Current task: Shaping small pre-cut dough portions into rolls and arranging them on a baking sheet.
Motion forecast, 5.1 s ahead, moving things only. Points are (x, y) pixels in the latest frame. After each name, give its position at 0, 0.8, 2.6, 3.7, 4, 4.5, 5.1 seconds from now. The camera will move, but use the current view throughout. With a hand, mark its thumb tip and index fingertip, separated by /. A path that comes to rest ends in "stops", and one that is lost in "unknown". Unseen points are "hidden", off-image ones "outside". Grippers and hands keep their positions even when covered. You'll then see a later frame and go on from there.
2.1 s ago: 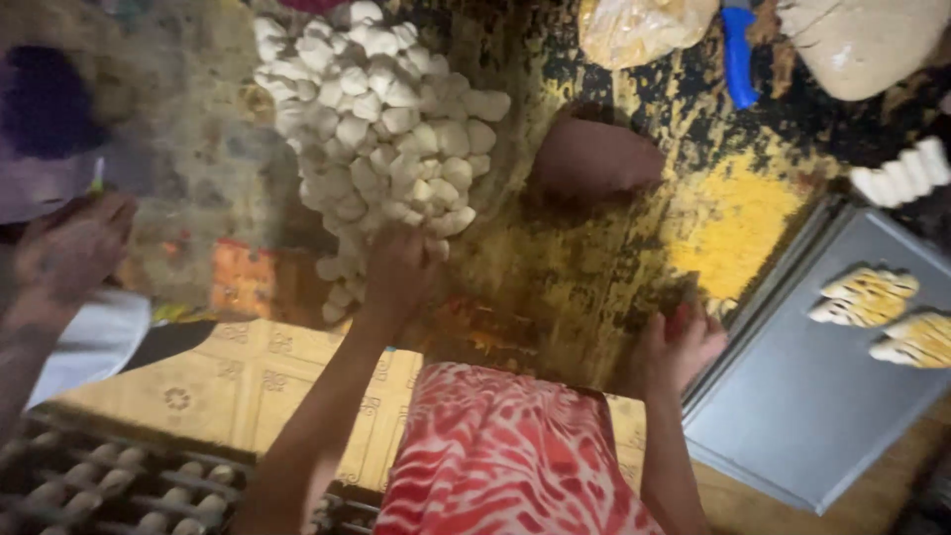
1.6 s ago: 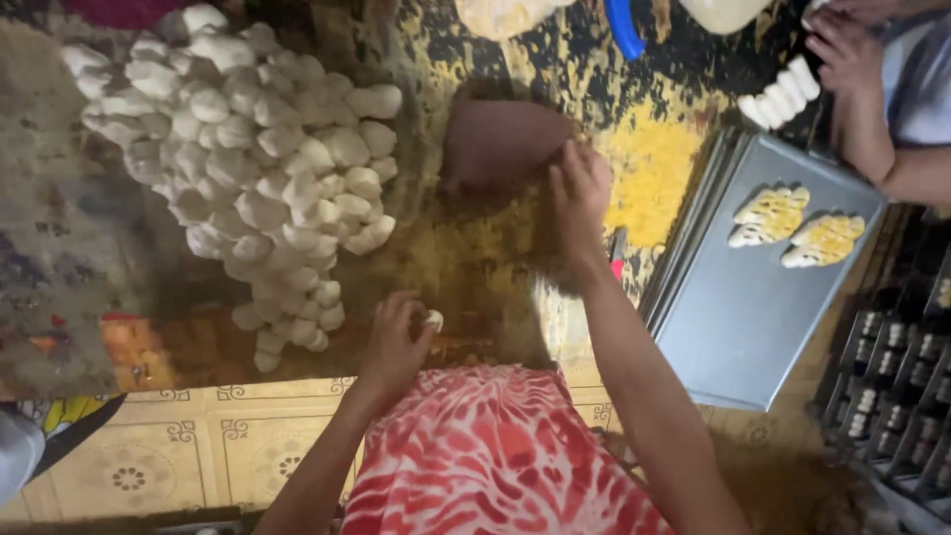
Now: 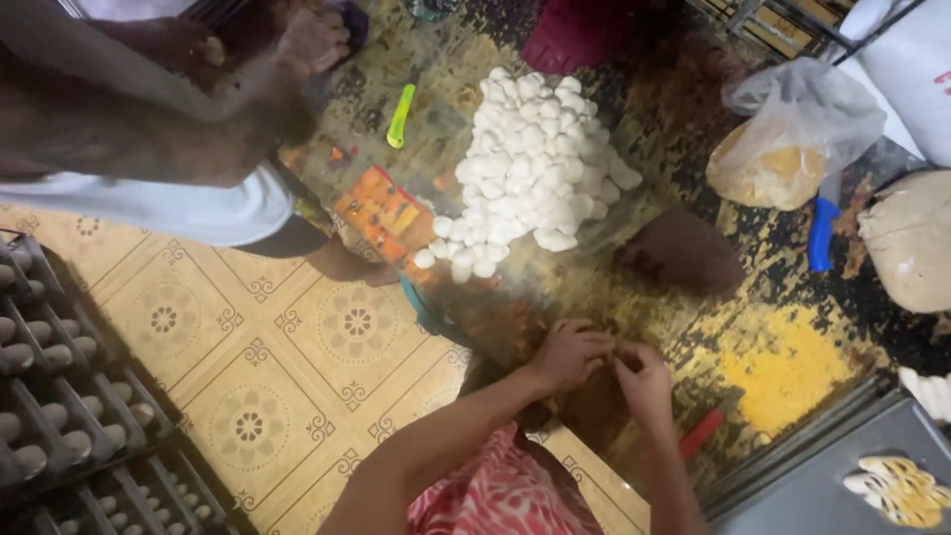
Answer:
white dough roll: hidden (612, 352) (609, 319) stops
white dough roll: hidden hidden (468, 213) (590, 354) (586, 356) (585, 362) (582, 369)
left hand: (608, 355)/(606, 345) (618, 348)/(617, 336) (475, 211)/(479, 211) (592, 354)/(589, 362) (586, 352)/(589, 350) (571, 369)/(588, 350) (584, 372)/(591, 351)
right hand: (610, 352)/(621, 347) (617, 359)/(624, 343) (716, 299)/(718, 300) (583, 381)/(598, 352) (608, 379)/(604, 362) (581, 365)/(591, 357) (593, 378)/(596, 372)

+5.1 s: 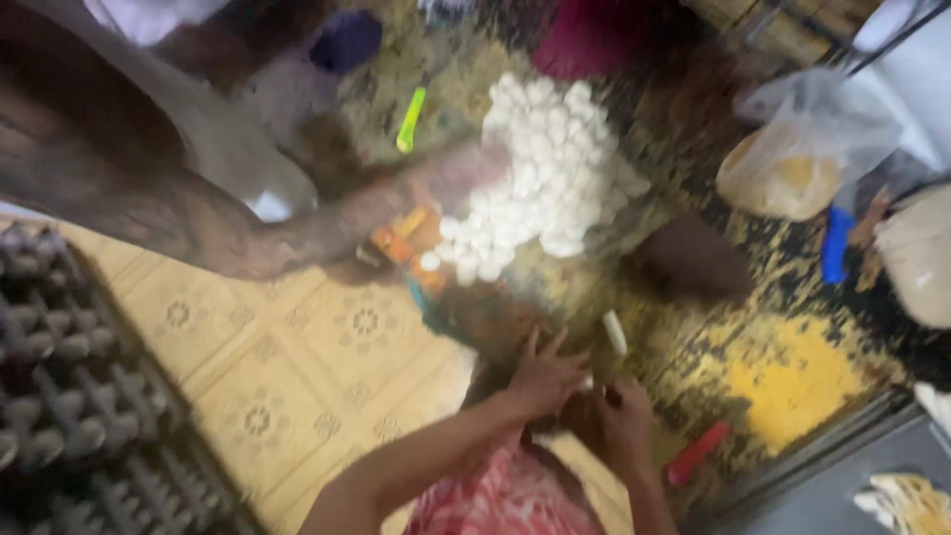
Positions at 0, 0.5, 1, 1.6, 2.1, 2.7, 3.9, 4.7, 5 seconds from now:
white dough roll: (585, 382) (592, 380) (584, 375) (567, 392) (638, 342) (634, 349) stops
white dough roll: hidden hidden hidden hidden hidden (463, 243) (596, 371) (590, 376) (588, 379)
left hand: (587, 385)/(594, 364) (588, 388)/(596, 370) (578, 390)/(587, 381) (567, 391)/(573, 360) (618, 347)/(626, 336) (479, 256)/(473, 247) (598, 372)/(593, 381) (582, 383)/(597, 359) (586, 374)/(595, 357)
right hand: (596, 392)/(599, 386) (600, 397)/(601, 386) (593, 393)/(604, 403) (574, 395)/(577, 386) (644, 349)/(652, 347) (714, 325)/(715, 326) (619, 396)/(613, 377) (588, 384)/(595, 381) (592, 382)/(597, 364)

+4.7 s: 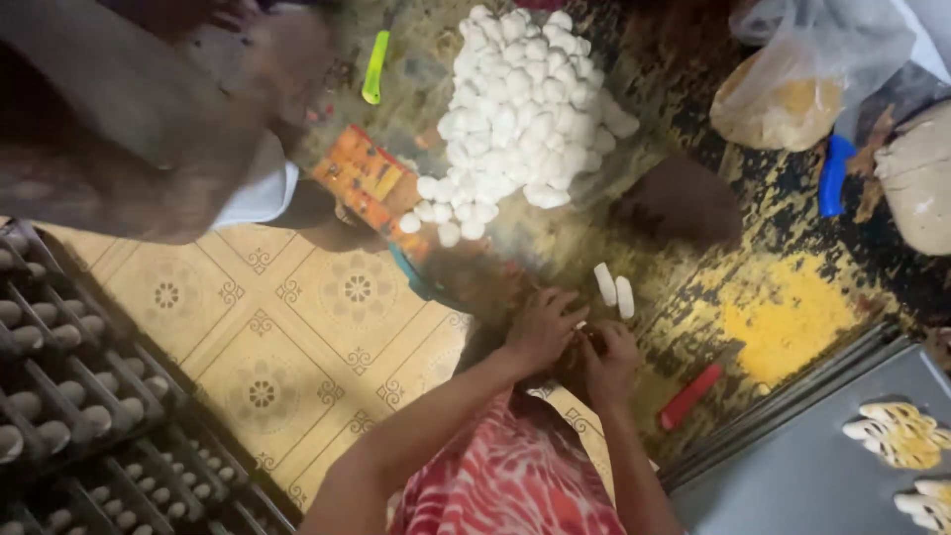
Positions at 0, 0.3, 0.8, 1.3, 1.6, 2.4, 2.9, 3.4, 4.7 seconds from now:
white dough roll: (581, 324) (579, 328) (575, 334) (581, 322) (581, 329) (600, 303) stops
white dough roll: hidden hidden hidden hidden hidden hidden (532, 263) (579, 309) (569, 322)
left hand: (573, 333)/(586, 307) (575, 324)/(583, 305) (584, 330)/(582, 320) (587, 331)/(587, 314) (580, 338)/(588, 321) (487, 227)/(481, 221) (533, 277)/(525, 261) (581, 318)/(578, 308) (568, 331)/(566, 317)
right hand: (578, 333)/(585, 329) (583, 330)/(586, 313) (580, 337)/(590, 331) (586, 343)/(590, 327) (588, 342)/(593, 329) (642, 296)/(647, 296) (695, 233)/(711, 221) (632, 296)/(632, 295) (571, 340)/(575, 327)

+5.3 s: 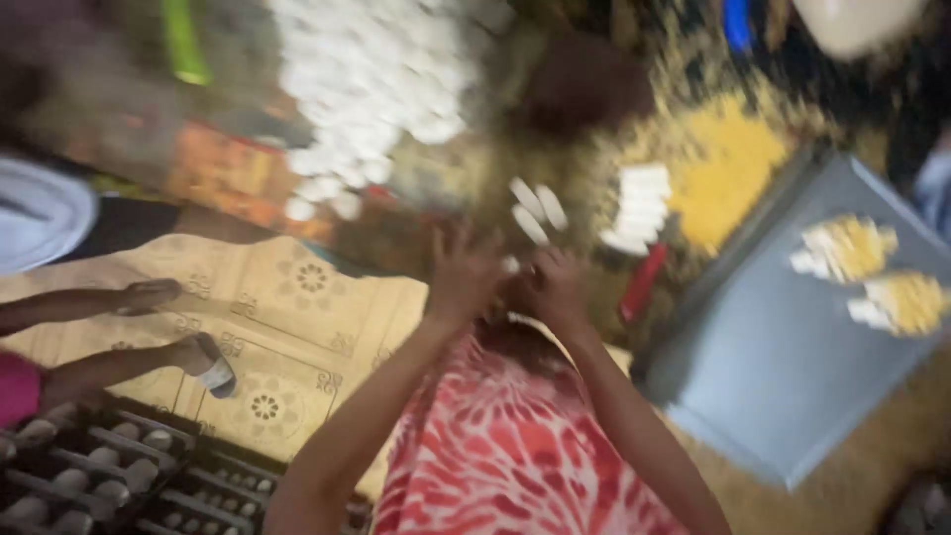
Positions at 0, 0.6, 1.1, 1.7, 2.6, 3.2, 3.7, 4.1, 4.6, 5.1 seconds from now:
white dough roll: (510, 265) (510, 269) (538, 224) (550, 234) stops
white dough roll: hidden hidden hidden hidden hidden hidden hidden (475, 143) (483, 220) (516, 255)
handful of small dough balls: (334, 181) (334, 181) (334, 181) (331, 175) (557, 178) (824, 84) stops
left hand: (510, 273)/(509, 258) (514, 275)/(514, 258) (536, 237)/(541, 216) (323, 152)/(281, 133) (583, 197)/(568, 160) (677, 248)/(680, 227) (458, 76)/(453, 50) (485, 121)/(477, 112) (487, 210)/(486, 203) (528, 256)/(525, 253)
right hand: (522, 271)/(527, 260) (523, 270)/(526, 259) (551, 234)/(559, 228) (402, 190)/(416, 163) (603, 207)/(623, 184) (763, 200)/(761, 186) (589, 200)/(586, 188) (651, 106)/(663, 72) (640, 108)/(644, 108) (523, 278)/(529, 260)

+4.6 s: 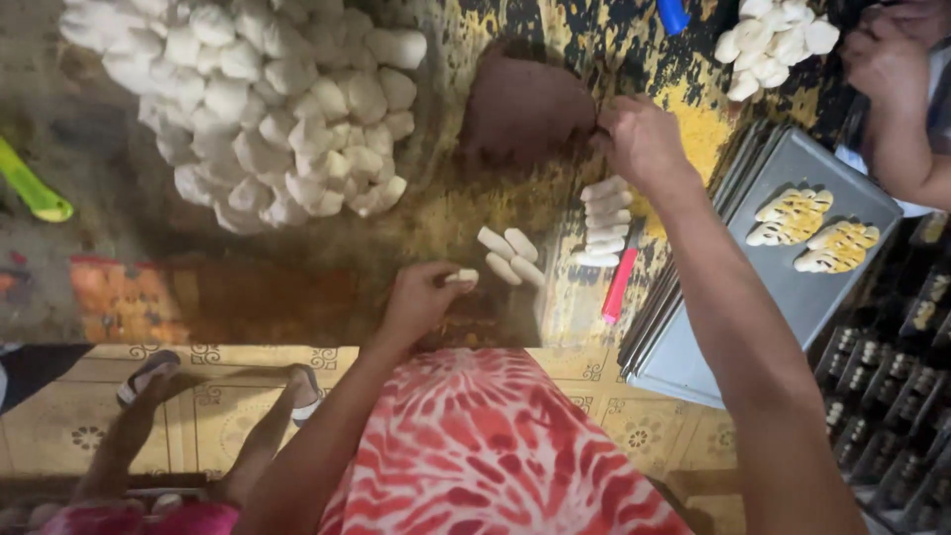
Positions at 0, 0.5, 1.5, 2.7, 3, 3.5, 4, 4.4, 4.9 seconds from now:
white dough roll: (462, 276) (502, 298) (498, 318) (491, 322) (504, 284) (511, 291) stops
white dough roll: hidden hidden hidden hidden hidden (392, 240) (430, 265) (488, 323) (484, 313)
left hand: (473, 286)/(467, 274) (524, 322)/(518, 312) (509, 345)/(516, 320) (508, 341)/(503, 317) (490, 343)/(484, 316) (395, 251)/(389, 240) (443, 280)/(430, 261) (493, 329)/(491, 316) (479, 332)/(484, 313)
right hand: (601, 140)/(606, 141) (518, 328)/(520, 312) (517, 341)/(522, 326) (513, 337)/(512, 328) (519, 313)/(526, 301) (571, 209)/(575, 200) (563, 173)/(556, 169) (514, 348)/(513, 329) (498, 336)/(494, 320)

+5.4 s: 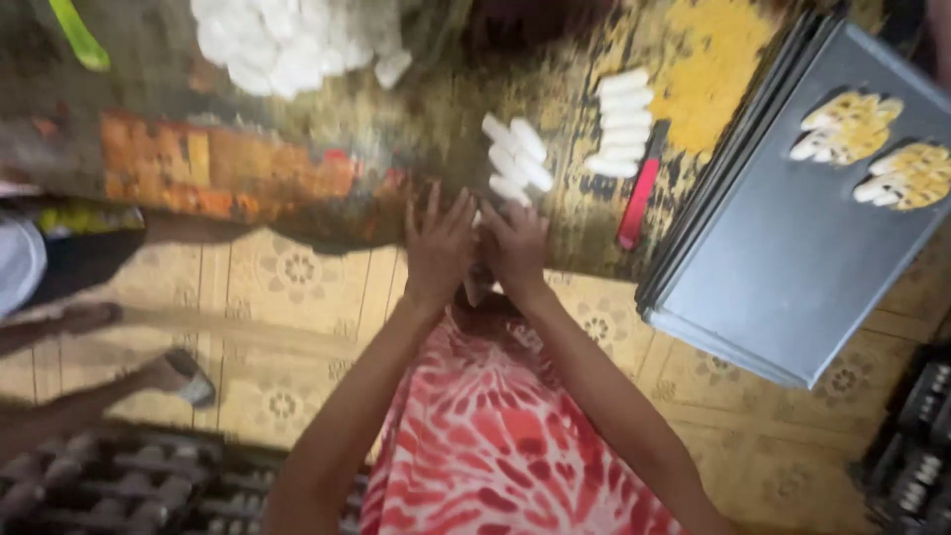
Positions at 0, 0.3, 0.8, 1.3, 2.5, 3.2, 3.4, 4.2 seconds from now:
white dough roll: (477, 217) (478, 215) (489, 231) (482, 231) (543, 193) stops
red-handled knife: (639, 199) (639, 199) (639, 199) (639, 199) (603, 233) (557, 254) (554, 247) (542, 221)
left hand: (470, 234)/(476, 198) (481, 218)/(476, 203) (493, 231)/(486, 216) (486, 239)/(486, 205) (548, 163)/(549, 117) (539, 171)/(548, 138) (536, 166)/(542, 133) (524, 153)/(529, 123)
right hand: (481, 221)/(481, 201) (488, 223)/(486, 209) (495, 232)/(495, 215) (490, 235)/(490, 223) (596, 218)/(605, 205) (545, 226)/(546, 179) (546, 236)/(542, 197) (530, 197)/(529, 154)

